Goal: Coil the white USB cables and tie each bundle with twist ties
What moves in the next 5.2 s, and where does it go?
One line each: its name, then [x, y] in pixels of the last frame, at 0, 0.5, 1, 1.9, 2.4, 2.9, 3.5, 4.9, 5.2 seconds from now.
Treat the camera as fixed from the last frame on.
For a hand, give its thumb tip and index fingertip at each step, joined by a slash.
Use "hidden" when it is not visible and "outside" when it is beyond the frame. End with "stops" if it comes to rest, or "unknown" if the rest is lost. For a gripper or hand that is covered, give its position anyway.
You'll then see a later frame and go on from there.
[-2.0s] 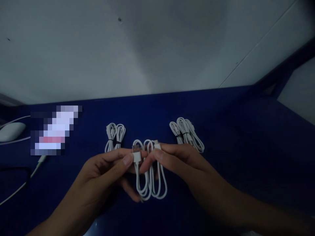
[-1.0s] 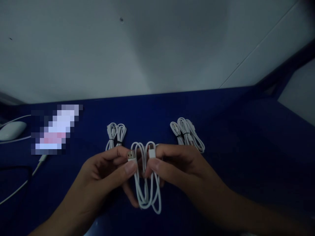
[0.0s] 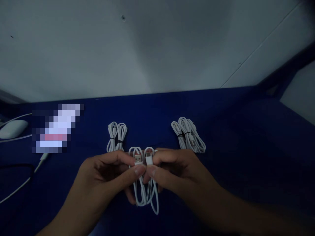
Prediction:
white USB cable: [146, 181] [146, 180] [148, 178] [148, 179] [148, 179] [148, 179] [146, 170] [146, 153] [146, 153]
left hand: [146, 174]/[142, 172] [147, 175]/[142, 172] [147, 178]/[142, 166] [146, 171]/[143, 172] [148, 171]/[143, 174] [147, 174]/[144, 175] [137, 154]/[141, 154] [139, 147]/[152, 155] [131, 148]/[145, 149]
right hand: [140, 165]/[150, 190] [142, 167]/[147, 189] [144, 165]/[148, 188] [142, 168]/[152, 188] [142, 169]/[151, 188] [143, 170]/[153, 188] [152, 151]/[159, 180] [154, 138]/[137, 146] [162, 133]/[150, 139]

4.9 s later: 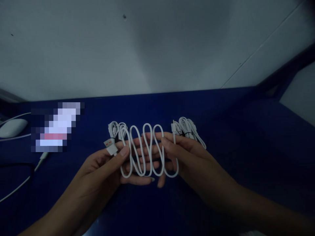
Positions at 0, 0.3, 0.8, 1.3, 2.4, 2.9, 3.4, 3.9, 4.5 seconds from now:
left hand: [141, 145]/[153, 152] [132, 146]/[146, 147] [131, 142]/[141, 142] [124, 142]/[134, 139] [128, 142]/[140, 138] [123, 143]/[137, 141] [124, 139]/[140, 136] [125, 141]/[138, 135] [122, 137]/[139, 133]
right hand: [155, 136]/[138, 143] [163, 131]/[151, 137] [165, 128]/[149, 136] [167, 125]/[154, 137] [170, 125]/[155, 131] [171, 124]/[153, 133] [167, 127]/[155, 134] [167, 126]/[156, 136] [168, 126]/[153, 136]

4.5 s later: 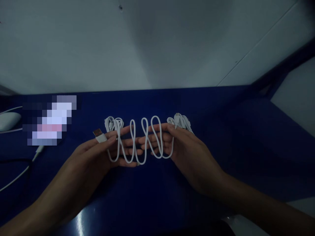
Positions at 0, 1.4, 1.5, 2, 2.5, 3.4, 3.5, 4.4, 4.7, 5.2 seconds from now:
left hand: [118, 132]/[135, 128] [119, 137]/[133, 134] [119, 137]/[131, 131] [119, 138]/[131, 130] [120, 133]/[133, 129] [133, 140]/[132, 129] [133, 140]/[131, 130] [130, 129]/[131, 123] [135, 139]/[131, 130] [133, 138]/[131, 129]

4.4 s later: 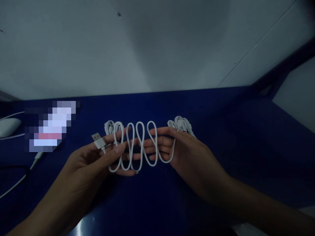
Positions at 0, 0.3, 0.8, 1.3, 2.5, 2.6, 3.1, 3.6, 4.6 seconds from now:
left hand: [129, 133]/[130, 126] [134, 144]/[131, 134] [132, 142]/[130, 133] [131, 142]/[130, 133] [132, 143]/[130, 134] [133, 142]/[131, 134] [133, 143]/[130, 132] [130, 145]/[130, 135] [121, 134]/[131, 126]
right hand: [166, 123]/[148, 132] [164, 125]/[144, 133] [163, 127]/[143, 136] [162, 127]/[144, 138] [161, 131]/[145, 139] stops

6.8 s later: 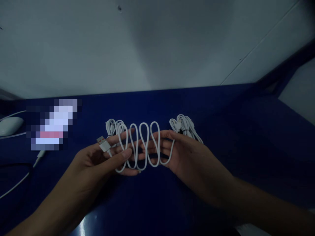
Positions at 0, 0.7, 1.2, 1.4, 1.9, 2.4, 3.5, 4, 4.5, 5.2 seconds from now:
white USB cable: [142, 146] [142, 146] [141, 146] [141, 146] [141, 146] [139, 149] [136, 175] [134, 185] [136, 186] [145, 189]
left hand: [139, 145]/[134, 134] [138, 147]/[134, 136] [140, 146]/[136, 135] [139, 147]/[135, 135] [138, 145]/[137, 135] [133, 154]/[136, 137] [141, 151]/[158, 161] [131, 141]/[163, 160] [149, 175]/[151, 155] [147, 196]/[141, 148]
right hand: [162, 129]/[148, 137] [163, 130]/[150, 137] [162, 129]/[150, 136] [162, 129]/[149, 137] [162, 130]/[150, 137] [158, 131]/[136, 143] [134, 182]/[132, 157] [130, 196]/[127, 153] [126, 215]/[134, 180] [136, 209]/[143, 190]

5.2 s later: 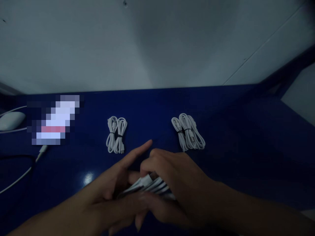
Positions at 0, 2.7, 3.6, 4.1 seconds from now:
white USB cable: [147, 186] [150, 183] [147, 163] [149, 166]
left hand: [148, 192]/[142, 146] [156, 192]/[156, 195] [140, 164]/[137, 152] [131, 163]/[130, 162]

